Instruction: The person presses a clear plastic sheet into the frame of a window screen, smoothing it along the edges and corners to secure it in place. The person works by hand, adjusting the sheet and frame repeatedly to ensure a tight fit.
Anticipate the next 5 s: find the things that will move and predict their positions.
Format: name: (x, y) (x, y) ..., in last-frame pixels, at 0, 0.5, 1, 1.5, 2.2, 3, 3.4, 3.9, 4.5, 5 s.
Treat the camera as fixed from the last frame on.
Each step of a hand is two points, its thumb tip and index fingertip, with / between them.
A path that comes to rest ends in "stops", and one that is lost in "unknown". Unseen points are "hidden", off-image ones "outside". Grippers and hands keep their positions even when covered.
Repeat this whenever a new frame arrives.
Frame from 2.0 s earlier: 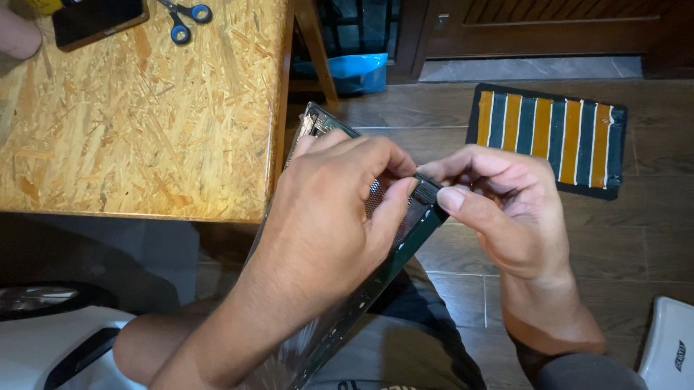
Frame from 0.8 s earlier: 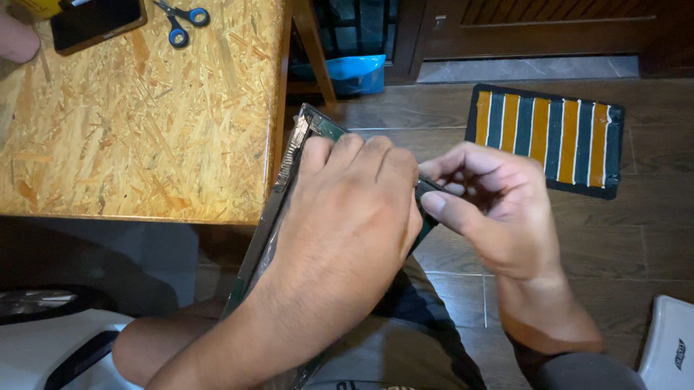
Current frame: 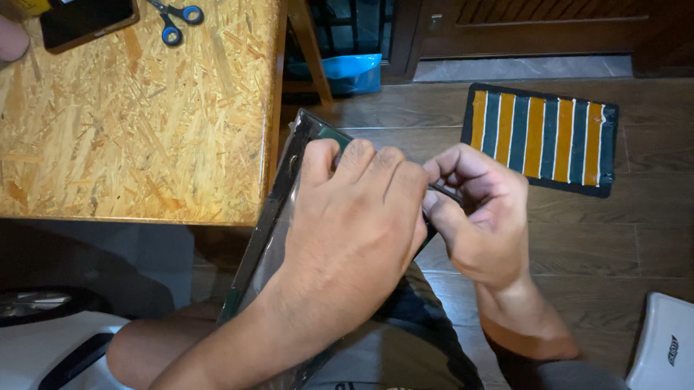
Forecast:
window screen frame with clear plastic sheet: (282, 320) (277, 327) (280, 328) (269, 294) (268, 294) (272, 287) (263, 295) (315, 327) (330, 342) (309, 319)
small piece of green tape: hidden hidden hidden hidden hidden hidden hidden (349, 154) (358, 231) (431, 289)
left hand: (421, 210)/(412, 189) (425, 210)/(417, 194) (434, 210)/(420, 192) (436, 206)/(420, 191) (438, 215)/(428, 196) (439, 212)/(424, 196) (441, 214)/(431, 193) (336, 166)/(326, 155) (345, 238)/(346, 240) (421, 295)/(421, 293)
right hand: (427, 195)/(422, 182) (441, 193)/(436, 182) (439, 195)/(438, 180) (438, 198)/(436, 184) (440, 199)/(441, 187) (446, 199)/(441, 189) (452, 203)/(447, 192) (474, 199)/(472, 192) (478, 201)/(460, 195) (459, 225)/(446, 200)

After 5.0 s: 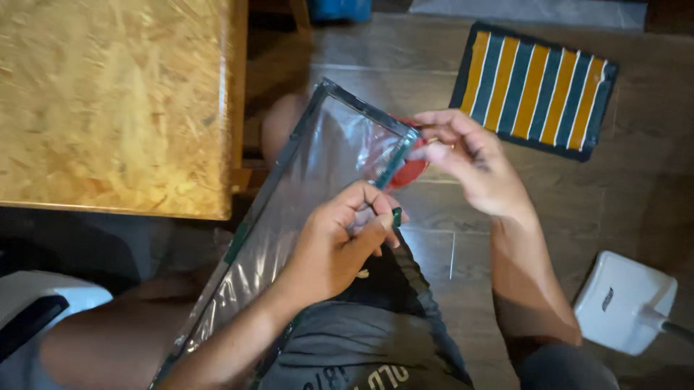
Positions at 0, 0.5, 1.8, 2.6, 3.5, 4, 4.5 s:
window screen frame with clear plastic sheet: (266, 249) (255, 275) (255, 293) (260, 293) (265, 290) (267, 284) (269, 282)
small piece of green tape: (397, 217) (404, 242) hidden hidden hidden hidden hidden
left hand: (386, 223)/(385, 220) (393, 254)/(404, 247) (368, 256)/(359, 231) (383, 249)/(372, 219) (392, 241)/(383, 196) (377, 228)/(379, 193) (376, 229)/(379, 194)
right hand: (431, 148)/(419, 122) (418, 228)/(426, 218) (387, 191)/(393, 183) (397, 189)/(399, 191) (400, 186)/(401, 186) stops

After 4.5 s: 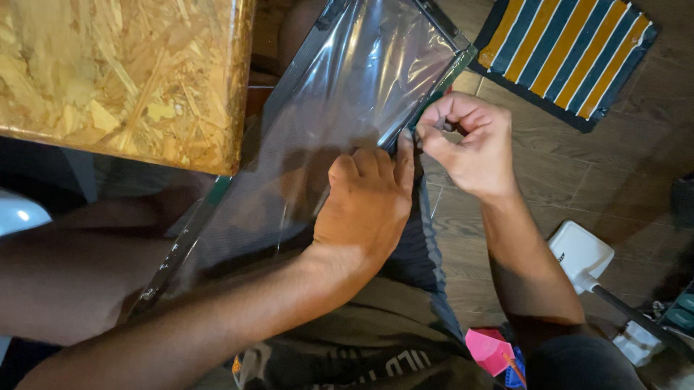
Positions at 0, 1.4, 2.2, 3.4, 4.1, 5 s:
window screen frame with clear plastic sheet: (249, 227) (248, 228) (248, 227) (256, 221) (246, 227) (234, 261)
left hand: (388, 179)/(400, 136) (387, 185)/(400, 135) (393, 183)/(404, 136) (400, 212)/(395, 133) (168, 272)/(125, 266) (252, 170)/(237, 147)
right hand: (425, 128)/(425, 126) (424, 119)/(425, 125) (429, 117)/(431, 117) outside (432, 39)/(436, 52) (391, 120)/(399, 126)

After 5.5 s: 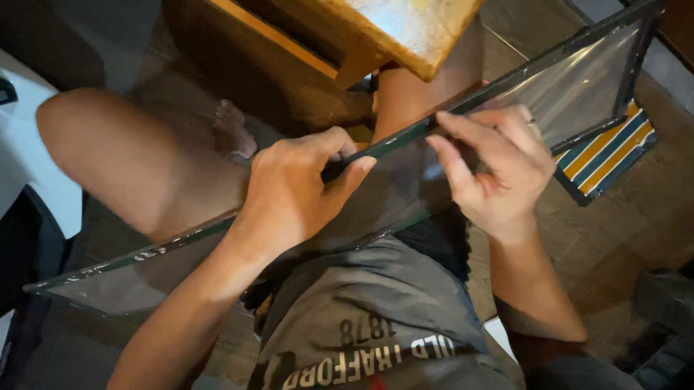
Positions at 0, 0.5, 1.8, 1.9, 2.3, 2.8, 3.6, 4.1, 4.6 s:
window screen frame with clear plastic sheet: (347, 217) (325, 220) (334, 206) (339, 204) (348, 212) (349, 209) stops
left hand: (369, 162)/(347, 161) (363, 148)/(355, 143) (428, 110)/(427, 109) (433, 110)/(430, 113) (434, 125)/(422, 129) (435, 124)/(413, 139) (436, 125)/(415, 140) (436, 125)/(411, 141) (430, 129)/(416, 144)
right hand: (431, 138)/(447, 117) (413, 123)/(419, 111) (431, 123)/(437, 114) (436, 125)/(442, 117) (436, 144)/(443, 137) (436, 144)/(445, 135) (436, 141)/(450, 141) (433, 142)/(452, 139) (437, 149)/(444, 140)

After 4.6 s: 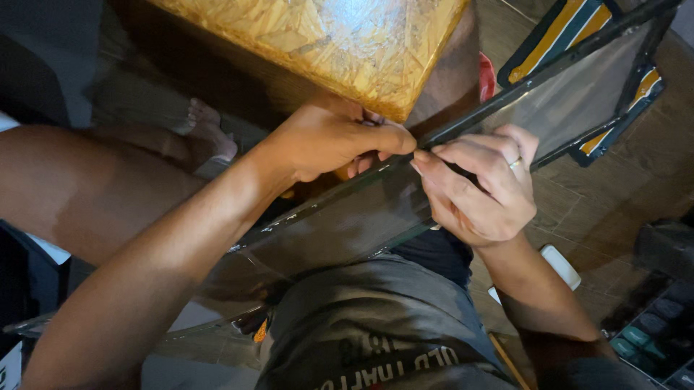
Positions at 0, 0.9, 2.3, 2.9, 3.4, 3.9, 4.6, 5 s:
window screen frame with clear plastic sheet: (331, 227) (331, 226) (331, 253) outside outside outside outside outside
left hand: (407, 142)/(395, 156) (405, 142)/(395, 156) (380, 177)/(378, 174) unknown
right hand: (415, 163)/(421, 159) (414, 163)/(424, 158) (398, 181)/(435, 134) outside unknown

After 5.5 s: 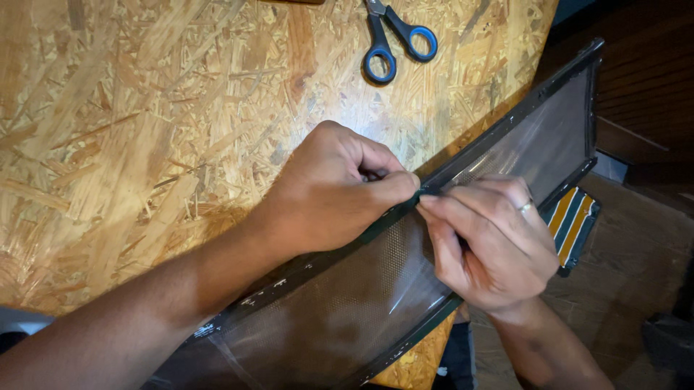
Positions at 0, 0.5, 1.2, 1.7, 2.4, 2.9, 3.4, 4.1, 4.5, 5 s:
left hand: (409, 180)/(407, 192) (409, 181)/(407, 193) (409, 182)/(410, 192) (410, 184)/(406, 196) (408, 180)/(407, 195) (425, 181)/(412, 191) stops
right hand: (430, 201)/(433, 194) (423, 201)/(432, 190) (426, 196)/(437, 189) (426, 199)/(439, 196) (423, 197)/(438, 185) (423, 203)/(438, 194) (421, 207)/(434, 197) (425, 210)/(439, 199) (427, 210)/(432, 198) (431, 207)/(448, 205)

